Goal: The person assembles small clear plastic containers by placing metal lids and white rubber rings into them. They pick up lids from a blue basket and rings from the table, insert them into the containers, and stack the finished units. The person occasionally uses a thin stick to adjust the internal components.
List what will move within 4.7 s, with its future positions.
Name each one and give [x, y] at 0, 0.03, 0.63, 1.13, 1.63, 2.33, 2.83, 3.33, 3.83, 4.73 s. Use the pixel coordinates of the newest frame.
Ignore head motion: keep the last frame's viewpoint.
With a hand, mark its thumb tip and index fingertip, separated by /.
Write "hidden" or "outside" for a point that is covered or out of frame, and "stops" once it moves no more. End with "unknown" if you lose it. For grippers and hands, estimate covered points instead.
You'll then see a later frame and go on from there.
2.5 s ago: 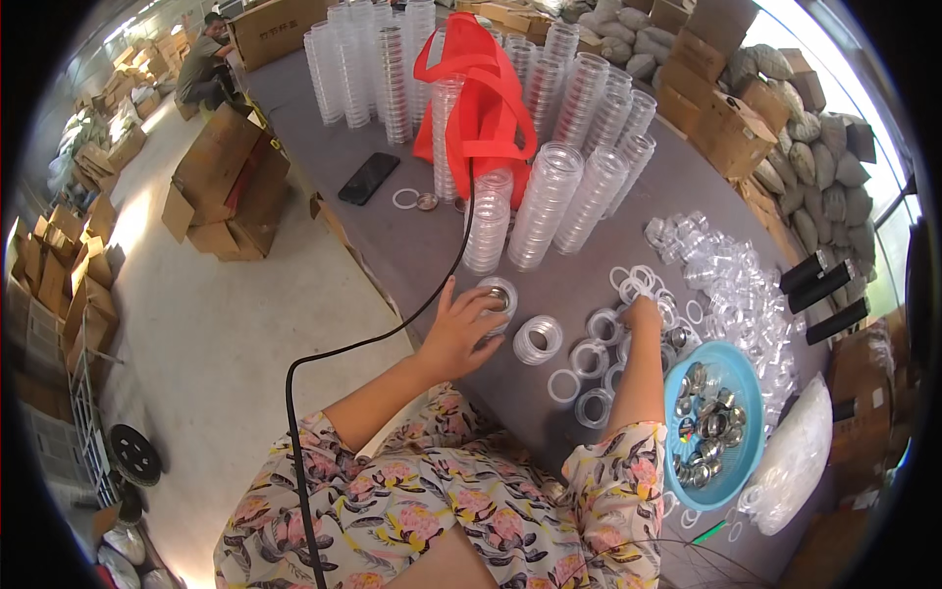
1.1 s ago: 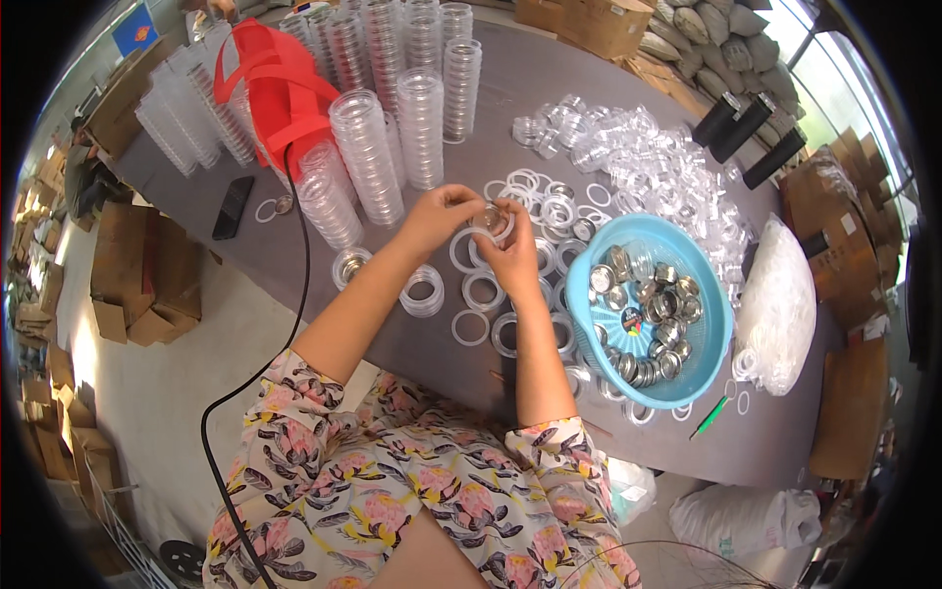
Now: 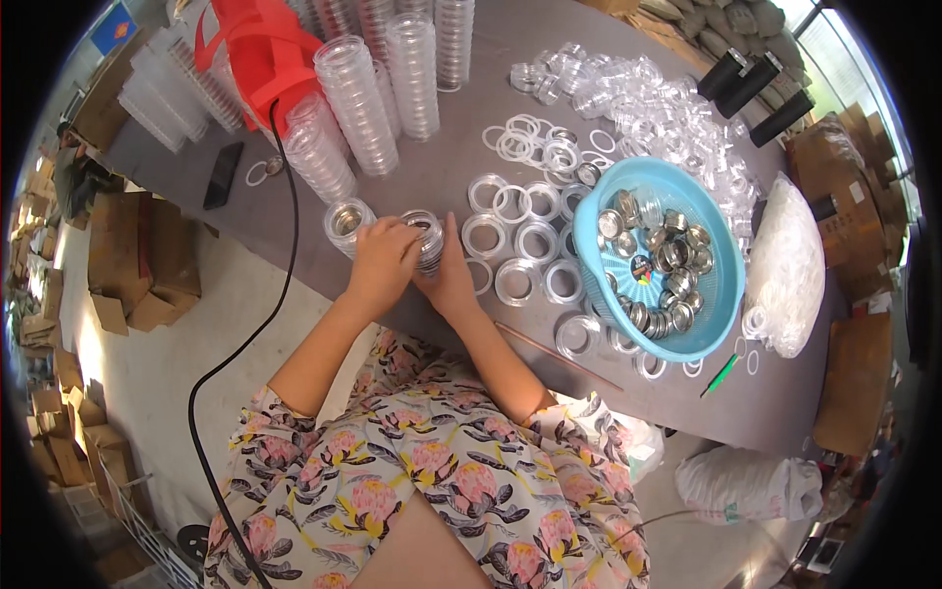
round clear plastic container: hidden hidden [357, 295] [362, 348] [367, 391] stops
round clear plastic container: [419, 236] [419, 235] [346, 214] hidden hidden hidden hidden hidden hidden hidden
small round metal lid: [418, 233] [417, 232] [343, 212] stops
small round metal lid: hidden hidden hidden hidden hidden hidden hidden [550, 317] [449, 263] [418, 245]
left hand: [416, 247]/[420, 236] [415, 245]/[418, 233] [343, 242]/[340, 208] [377, 295]/[349, 264] [461, 338]/[454, 305] [462, 353]/[456, 329] [482, 343]/[489, 321] [530, 344]/[545, 322] [446, 278]/[444, 271] [423, 268]/[423, 257]
right hand: [412, 264]/[451, 213] [406, 266]/[450, 214] [399, 269]/[428, 229] [421, 272]/[444, 234] [654, 287]/[646, 263] [676, 270]/[679, 257] [673, 250]/[665, 261] [553, 287]/[540, 299] [468, 266]/[452, 268] [429, 318]/[429, 295]

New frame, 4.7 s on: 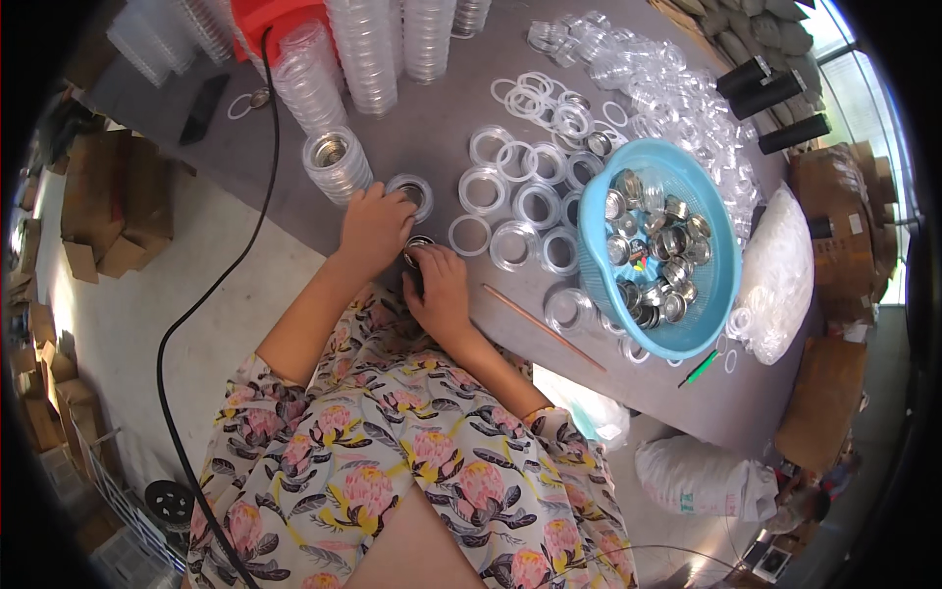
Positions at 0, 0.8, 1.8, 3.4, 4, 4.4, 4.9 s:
round clear plastic container: [334, 346] [334, 346] [334, 346] [487, 297] [458, 272] [415, 237] [401, 205]
round clear plastic container: [409, 197] [332, 142] hidden hidden hidden hidden hidden
small round metal lid: [408, 196] [328, 141] hidden [325, 144] stops
small round metal lid: [418, 249] [424, 243] hidden [419, 260] [422, 264] [422, 239] [404, 204]
left hand: [410, 222]/[411, 210] [327, 168]/[326, 137] [375, 367]/[374, 368] [430, 333]/[426, 288] [417, 289]/[418, 269] [409, 263]/[418, 246] [388, 243]/[396, 223]
right hand: [411, 276]/[414, 252] [417, 268]/[414, 248] [467, 311]/[448, 268] [483, 293]/[472, 261] [454, 275]/[472, 242] [443, 277]/[456, 233] [453, 298]/[463, 268]

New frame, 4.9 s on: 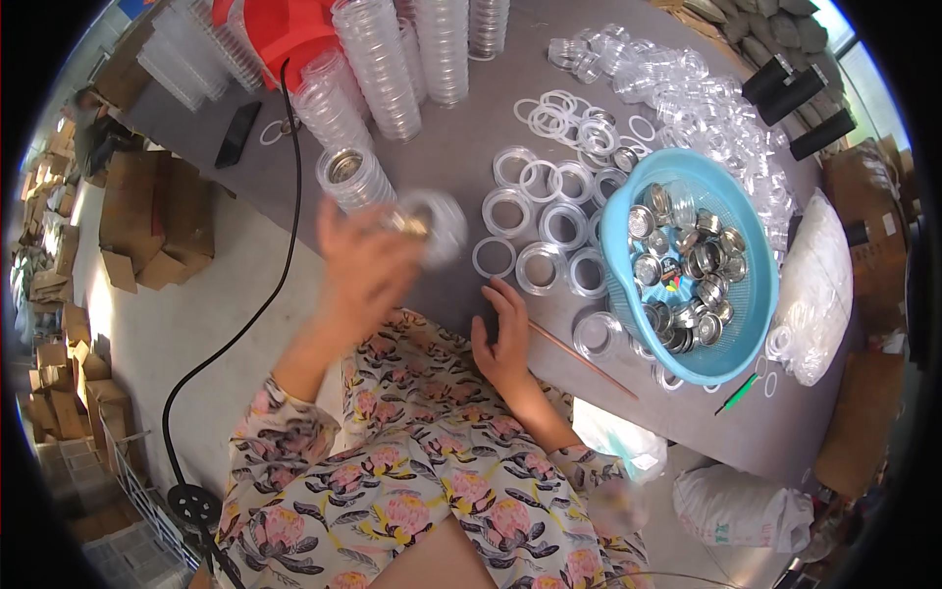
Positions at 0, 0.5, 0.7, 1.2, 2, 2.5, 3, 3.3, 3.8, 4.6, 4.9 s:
stack of clear containers with metal inserts: [355, 180] [355, 180] [351, 184] [402, 163] [503, 57] [469, 36] [454, 34] [471, 32] stops
stack of empty clear containers: [331, 115] [331, 115] [331, 115] [331, 115] [331, 115] [331, 115] [331, 115] [331, 115] [332, 132] [451, 190] [447, 188]
round clear plastic container: [430, 228] [341, 169] hidden hidden hidden hidden hidden hidden hidden hidden hidden
small round metal lid: [417, 224] [334, 161] [334, 162] [390, 136] [501, 27] [466, 12] [448, 16] [469, 4] hidden hidden hidden
left hand: [406, 264]/[412, 244] [339, 193]/[325, 153] [374, 223]/[316, 189] [428, 211]/[393, 174] [514, 106]/[483, 70] [482, 77]/[441, 60] [482, 69]/[430, 67] [500, 114]/[444, 84] [372, 162]/[333, 149] [467, 235]/[444, 196] [461, 233]/[437, 194]
right hand: [478, 319]/[487, 289] [475, 321]/[480, 291] [474, 320]/[479, 292] [472, 323]/[475, 293] [492, 343]/[494, 319] [478, 351]/[478, 325] [487, 353]/[483, 331] [504, 335]/[500, 317] [516, 325]/[513, 313] [615, 280]/[608, 215] [596, 278]/[599, 218]

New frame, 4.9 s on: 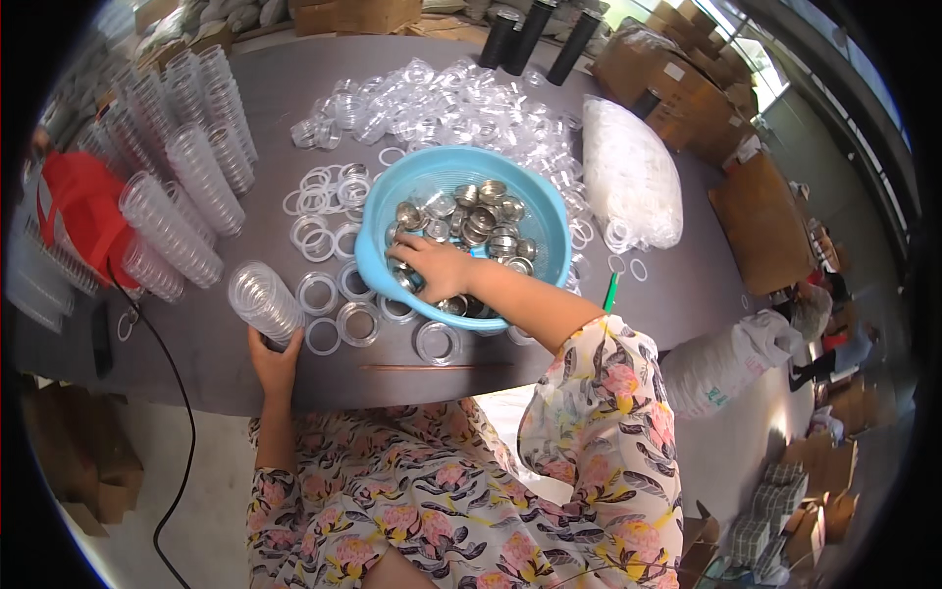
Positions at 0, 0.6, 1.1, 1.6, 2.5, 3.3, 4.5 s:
handful of metal lids: [408, 275] [405, 267] [302, 383] [299, 383] [339, 395] [298, 355] [320, 363]
round clear plastic container: hidden hidden hidden hidden [249, 285] [252, 285] [228, 339]
left hand: [296, 331]/[263, 310] [284, 327]/[253, 309] [254, 338]/[258, 304] [262, 336]/[259, 316] [251, 313]/[248, 287] [250, 309]/[251, 296] [265, 352]/[266, 340]
right hand: [414, 299]/[388, 253] [385, 276]/[377, 253] [295, 382]/[274, 342] [291, 347]/[277, 356] [325, 370]/[312, 373] [277, 342]/[285, 291] [298, 370]/[295, 315]

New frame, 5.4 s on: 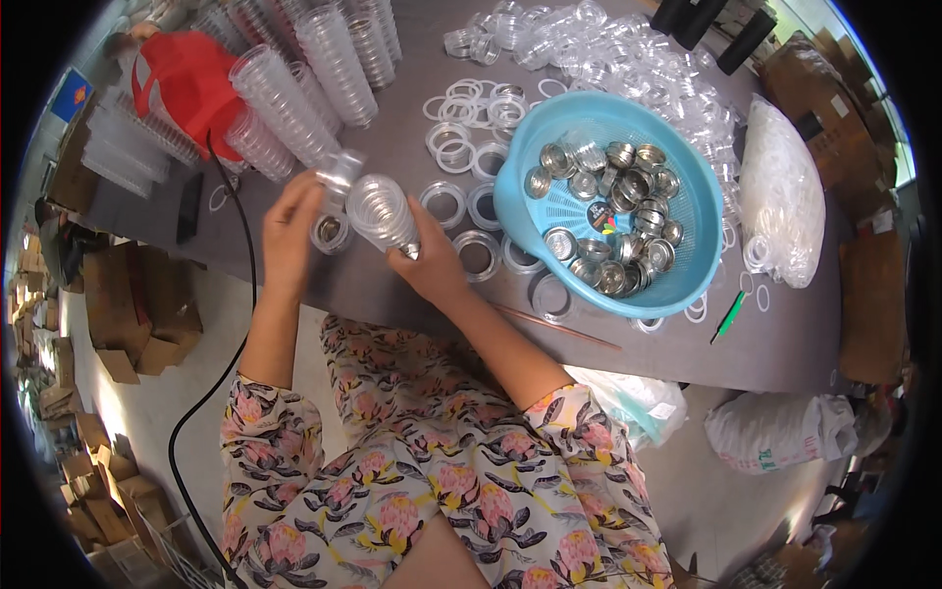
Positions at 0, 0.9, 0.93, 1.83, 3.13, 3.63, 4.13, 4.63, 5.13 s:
handful of metal lids: [411, 252] [415, 297] [414, 296] [425, 265] [415, 274] hidden hidden hidden hidden
round clear plastic container: [339, 174] [327, 226] [327, 226] hidden hidden hidden hidden hidden hidden
round clear plastic container: hidden hidden hidden hidden [380, 206] [384, 206] [383, 205] [316, 213] [313, 215]
left hand: [317, 195]/[324, 184] [387, 278]/[402, 266] [389, 279]/[404, 266] [374, 229]/[378, 211] [373, 244]/[375, 222] [379, 235]/[383, 222] [381, 230]/[382, 219] [321, 228]/[318, 220] [382, 269]/[384, 250]
right hand: [392, 252]/[415, 196] [401, 268]/[399, 223] [399, 270]/[397, 222] [402, 269]/[429, 207] [406, 239]/[421, 214] [380, 252]/[415, 196] [375, 250]/[411, 197] [378, 249]/[419, 194] [427, 226]/[430, 201]

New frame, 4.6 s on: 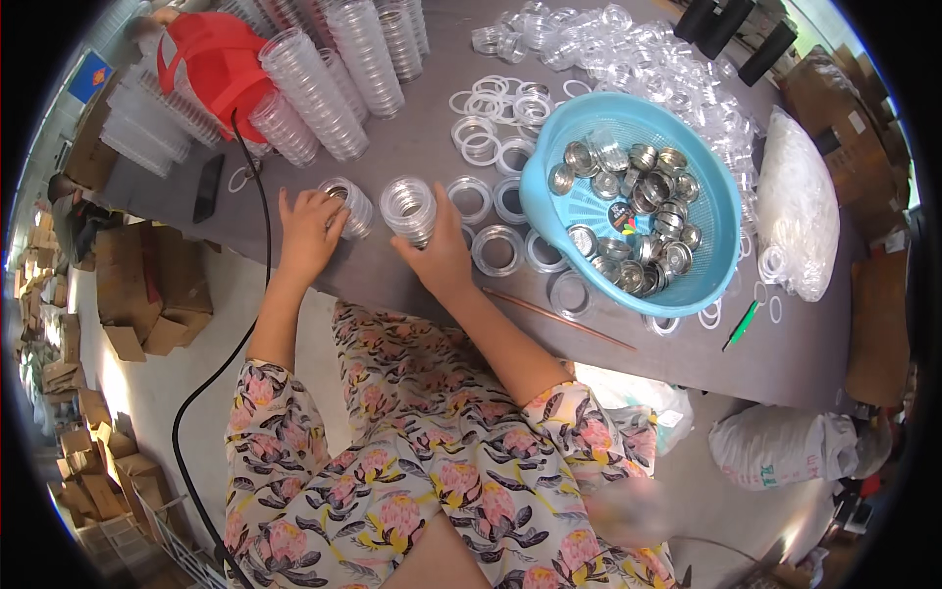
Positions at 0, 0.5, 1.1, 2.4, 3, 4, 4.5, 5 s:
round clear plastic container: [406, 202] [407, 199] [408, 202] [370, 170] [328, 193] stops
small round metal lid: hidden [420, 239] [406, 204] [368, 170] [327, 193] stops
small round metal lid: hidden hidden hidden hidden hidden [445, 278] [406, 204] [406, 207]
left hand: [343, 214]/[340, 205] [403, 255]/[406, 236] [406, 228]/[413, 204] [362, 190]/[361, 185] [336, 216]/[331, 192] [438, 288]/[438, 244] [405, 223]/[403, 203] [403, 239]/[409, 211]
right hand: [398, 237]/[442, 184] [450, 214]/[454, 191] [414, 243]/[442, 196] [388, 233]/[433, 187] [556, 211]/[558, 168] [465, 295]/[465, 272] [441, 290]/[445, 252] [419, 255]/[444, 199]

